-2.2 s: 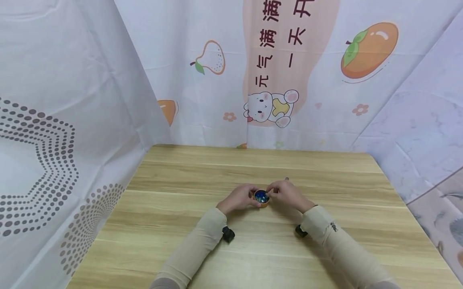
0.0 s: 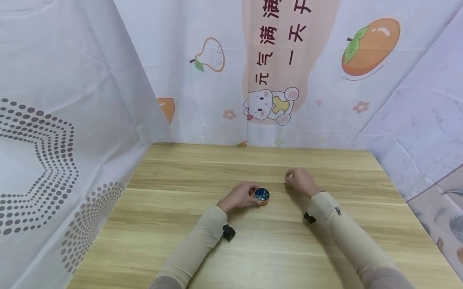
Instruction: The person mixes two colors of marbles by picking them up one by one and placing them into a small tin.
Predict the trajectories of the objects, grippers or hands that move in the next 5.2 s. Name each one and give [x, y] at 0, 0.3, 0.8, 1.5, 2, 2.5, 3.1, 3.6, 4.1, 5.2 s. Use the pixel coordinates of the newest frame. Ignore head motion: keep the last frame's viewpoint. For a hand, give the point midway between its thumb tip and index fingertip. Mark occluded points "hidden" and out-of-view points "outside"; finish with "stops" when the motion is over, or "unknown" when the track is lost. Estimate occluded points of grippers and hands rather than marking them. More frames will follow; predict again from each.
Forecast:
small glass marble: [288, 177] [287, 176] [287, 176] [286, 177] [285, 176] [282, 177] [280, 178] [277, 180] [276, 181] [272, 185]
right hand: [286, 178] [287, 178] [287, 178] [287, 180] [284, 178] [281, 178] [279, 180] [277, 181] [275, 183] [270, 188]

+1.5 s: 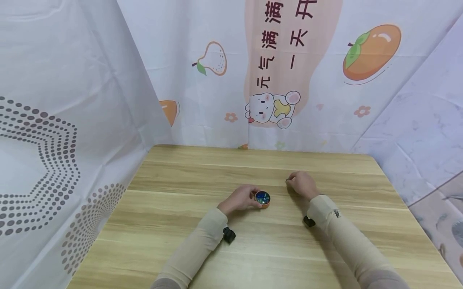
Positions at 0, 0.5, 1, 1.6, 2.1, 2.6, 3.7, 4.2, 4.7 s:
small glass marble: [287, 180] [285, 180] [283, 180] [281, 181] [278, 183] [276, 184] [272, 188] [269, 197] [266, 198]
right hand: [287, 183] [285, 182] [282, 182] [280, 183] [278, 184] [276, 186] [271, 191] [267, 198] [264, 201]

